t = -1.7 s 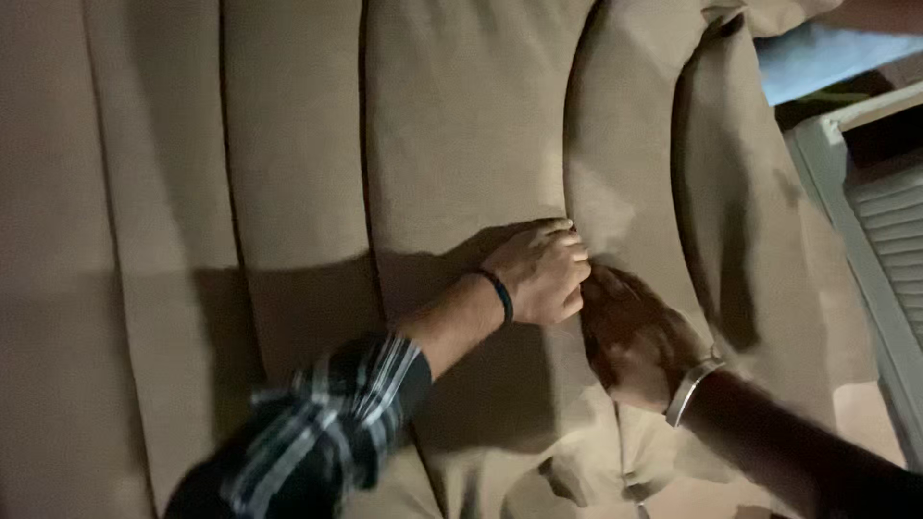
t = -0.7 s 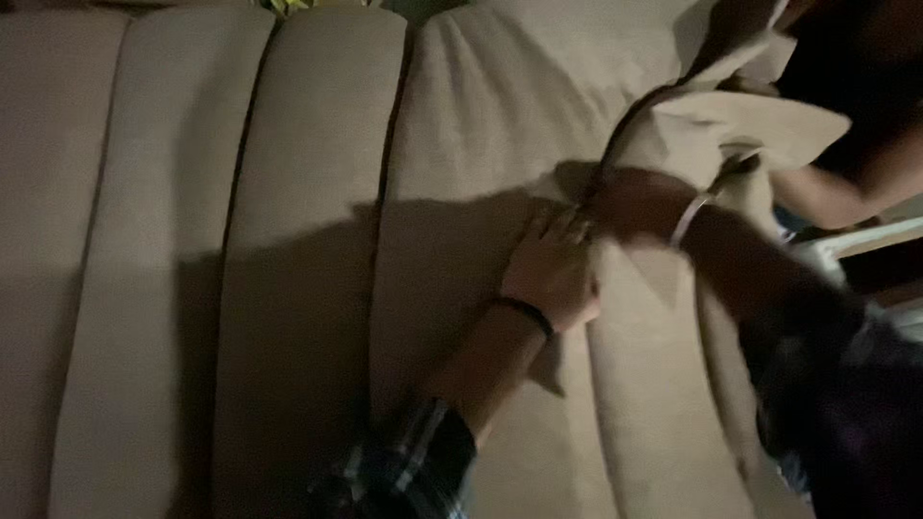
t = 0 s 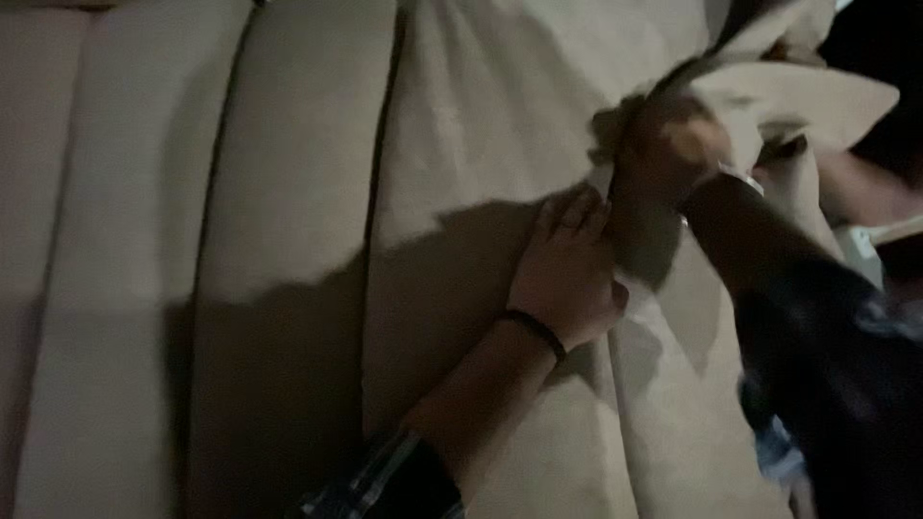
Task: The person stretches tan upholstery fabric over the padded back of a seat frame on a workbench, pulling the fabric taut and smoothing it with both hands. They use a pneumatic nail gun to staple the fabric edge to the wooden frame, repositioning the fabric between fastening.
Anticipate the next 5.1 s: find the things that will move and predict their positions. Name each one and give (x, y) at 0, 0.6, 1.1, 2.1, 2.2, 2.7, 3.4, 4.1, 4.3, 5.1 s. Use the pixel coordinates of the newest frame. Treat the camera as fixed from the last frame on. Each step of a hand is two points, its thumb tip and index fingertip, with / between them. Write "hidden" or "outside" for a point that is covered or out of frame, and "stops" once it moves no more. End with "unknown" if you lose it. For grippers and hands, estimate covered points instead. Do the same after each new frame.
left hand: (621, 290)/(616, 221) (608, 274)/(595, 199) (606, 275)/(601, 208) (599, 280)/(594, 217) (598, 281)/(592, 218) (596, 265)/(586, 208) (596, 265)/(587, 211) (613, 272)/(596, 210) (613, 274)/(593, 215) (614, 288)/(597, 216)
right hand: (620, 167)/(626, 158) (599, 143)/(614, 155) (623, 134)/(644, 117) (619, 117)/(644, 108) (635, 113)/(660, 97) (606, 211)/(630, 160) (599, 224)/(622, 162) (604, 224)/(627, 158) (601, 221)/(626, 155) (602, 229)/(622, 164)

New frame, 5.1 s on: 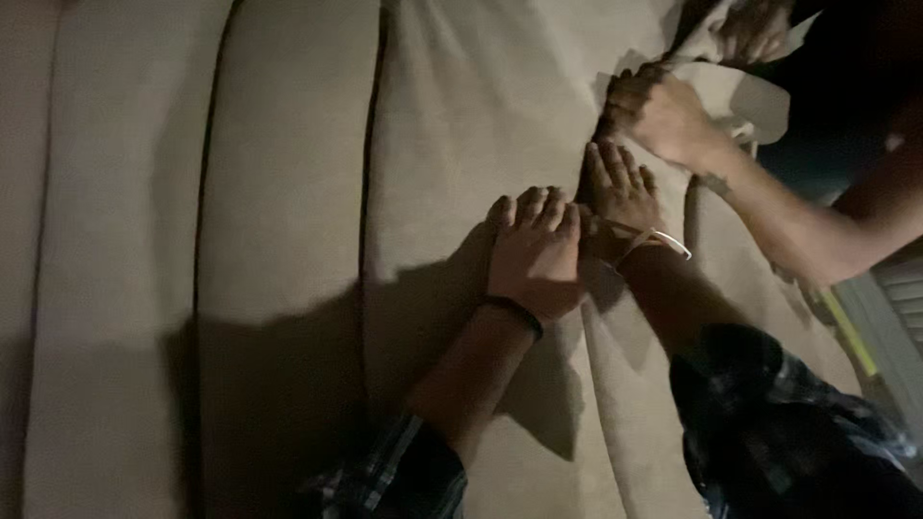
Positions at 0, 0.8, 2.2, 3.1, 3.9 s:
tan upholstery fabric: (469, 267) (461, 262) (463, 301) (472, 289) (472, 285)
left hand: (585, 266)/(567, 196) (571, 261)/(557, 198) (479, 381)/(445, 319) (480, 387)/(454, 328) (560, 447)/(572, 421)
right hand: (578, 208)/(595, 142) (570, 200)/(594, 139) (568, 369)/(568, 314) (526, 467)/(586, 409) (510, 512)/(591, 467)

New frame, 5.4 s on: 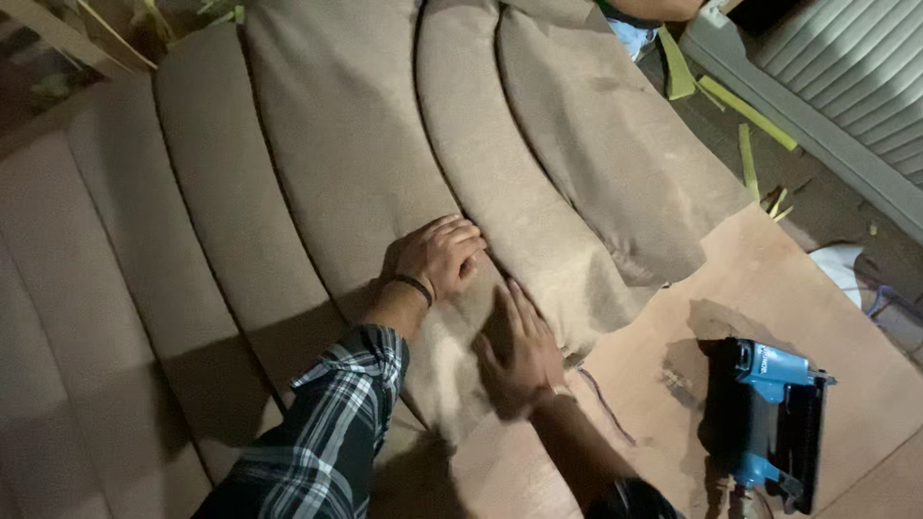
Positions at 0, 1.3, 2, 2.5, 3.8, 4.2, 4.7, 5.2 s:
tan upholstery fabric: (368, 180) (388, 180) (371, 171) (360, 164) (358, 182) (363, 179) (368, 165) (372, 172)
left hand: (470, 256)/(478, 241) (498, 247)/(499, 239) (490, 249)/(498, 218) (474, 241)/(486, 206) (451, 245)/(465, 208) (467, 242)/(478, 207) (481, 245)/(492, 211) (492, 241)/(499, 212)
right hand: (477, 340)/(508, 282) (514, 335)/(547, 280) (501, 341)/(536, 288) (486, 345)/(521, 293) (475, 366)/(503, 300) (482, 366)/(513, 298) (490, 366)/(528, 301) (499, 373)/(538, 307)

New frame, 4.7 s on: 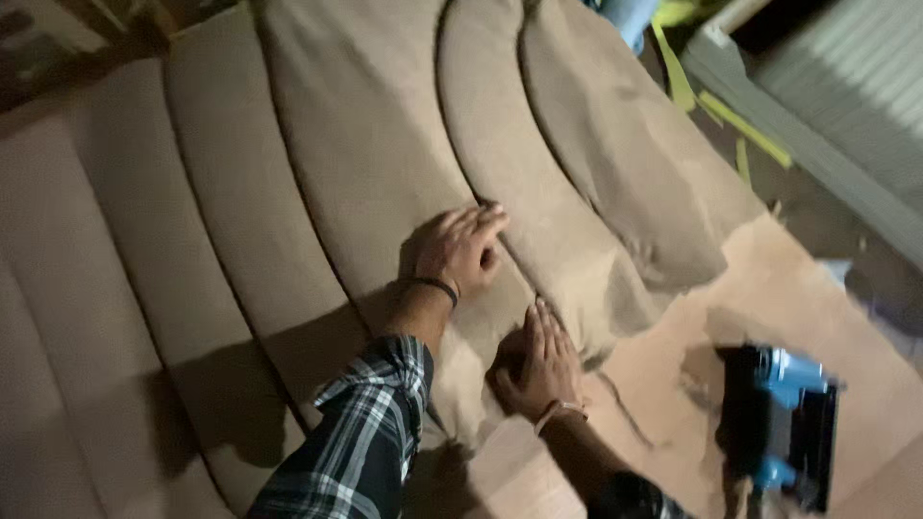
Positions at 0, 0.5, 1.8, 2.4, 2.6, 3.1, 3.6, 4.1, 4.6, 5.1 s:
tan upholstery fabric: (375, 166) (380, 172) (378, 162) (383, 194) (377, 197) (379, 204) (375, 193) (393, 186) (389, 189) (385, 189)
left hand: (490, 247)/(500, 213) (500, 243)/(508, 214) (478, 242)/(489, 207) (453, 240)/(467, 208) (472, 228)/(473, 204) (553, 213)/(563, 200) (562, 212)/(550, 203) (584, 239)/(579, 237) (589, 263)/(600, 253) (601, 259)/(603, 255)
right hand: (499, 369)/(536, 304) (508, 376)/(548, 310) (493, 374)/(533, 307) (633, 284)/(666, 273) (622, 278)/(627, 272) (622, 281)/(627, 279) (611, 284)/(625, 300) (623, 279)/(624, 279) (620, 284)/(627, 282) (625, 276)/(619, 276)

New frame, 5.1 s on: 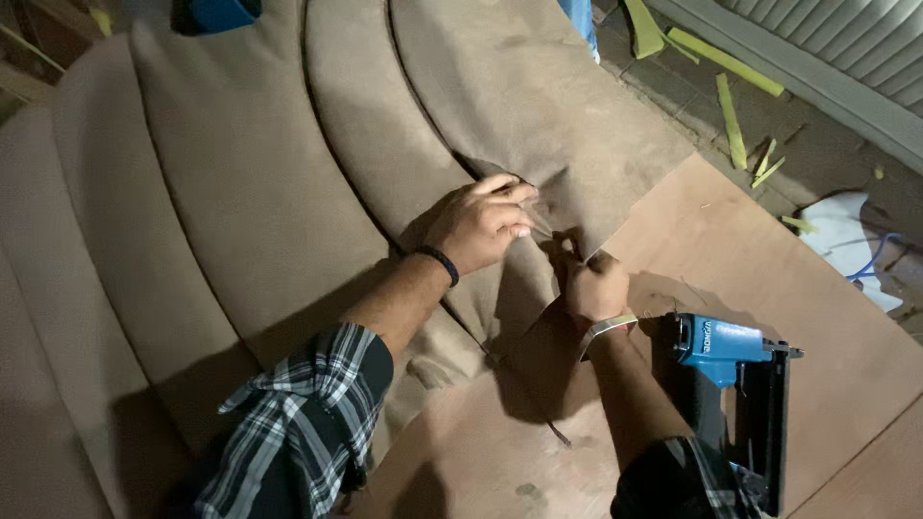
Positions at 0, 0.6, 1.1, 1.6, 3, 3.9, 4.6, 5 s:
tan upholstery fabric: (267, 187) (263, 186) (250, 178) (254, 200) (257, 212) (262, 183) (263, 180) (254, 189)
left hand: (525, 230)/(527, 225) (515, 227)/(512, 225) (508, 227)/(527, 207) (476, 200)/(484, 184) (517, 235)/(506, 227) (526, 243)/(529, 222) (537, 237)/(535, 238) (550, 241)/(544, 234)
right hand: (564, 246)/(562, 246) (564, 253)/(566, 235) (541, 262)/(562, 272) (548, 258)/(565, 269) (565, 274)/(572, 265) (575, 245)/(572, 262) (572, 261)/(566, 258) (555, 249)/(569, 244)

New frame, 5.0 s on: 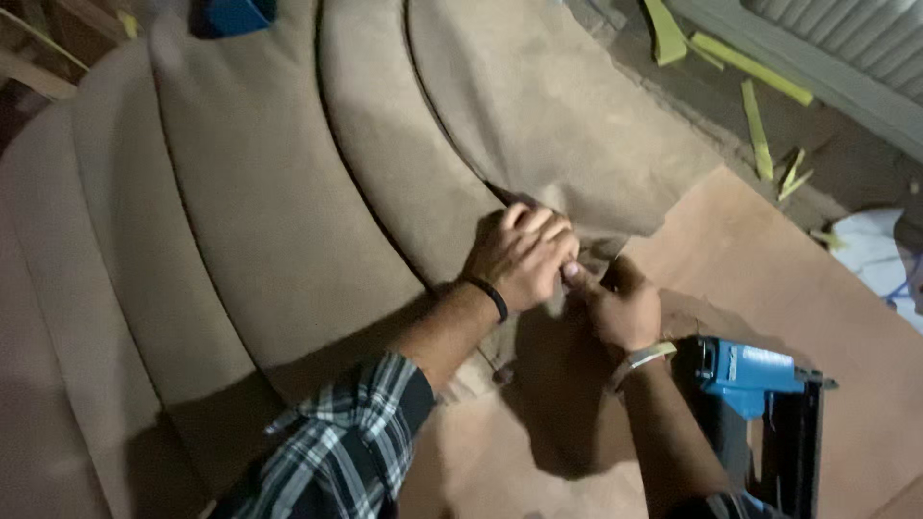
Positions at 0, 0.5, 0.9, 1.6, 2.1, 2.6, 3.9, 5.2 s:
tan upholstery fabric: (274, 202) (287, 220) (283, 216) (285, 207) (290, 200) (284, 210) (263, 231) (282, 175)
blue pneumatic nail gun: (764, 408) (764, 408) (764, 408) (764, 408) (779, 403) (643, 304) (623, 323) (633, 331)
left hand: (568, 258)/(562, 252) (554, 289)/(569, 256) (549, 303)/(573, 263) (553, 326)/(576, 288) (565, 320)/(583, 276) (560, 329)/(583, 289) (525, 334)/(568, 293) (460, 170)/(464, 162)
right hand: (573, 266)/(587, 261) (583, 275)/(590, 280) (581, 284)/(596, 302) (607, 319)/(612, 317) (710, 415)/(794, 396) (649, 329)/(673, 326) (619, 338)/(651, 340) (436, 216)/(475, 168)

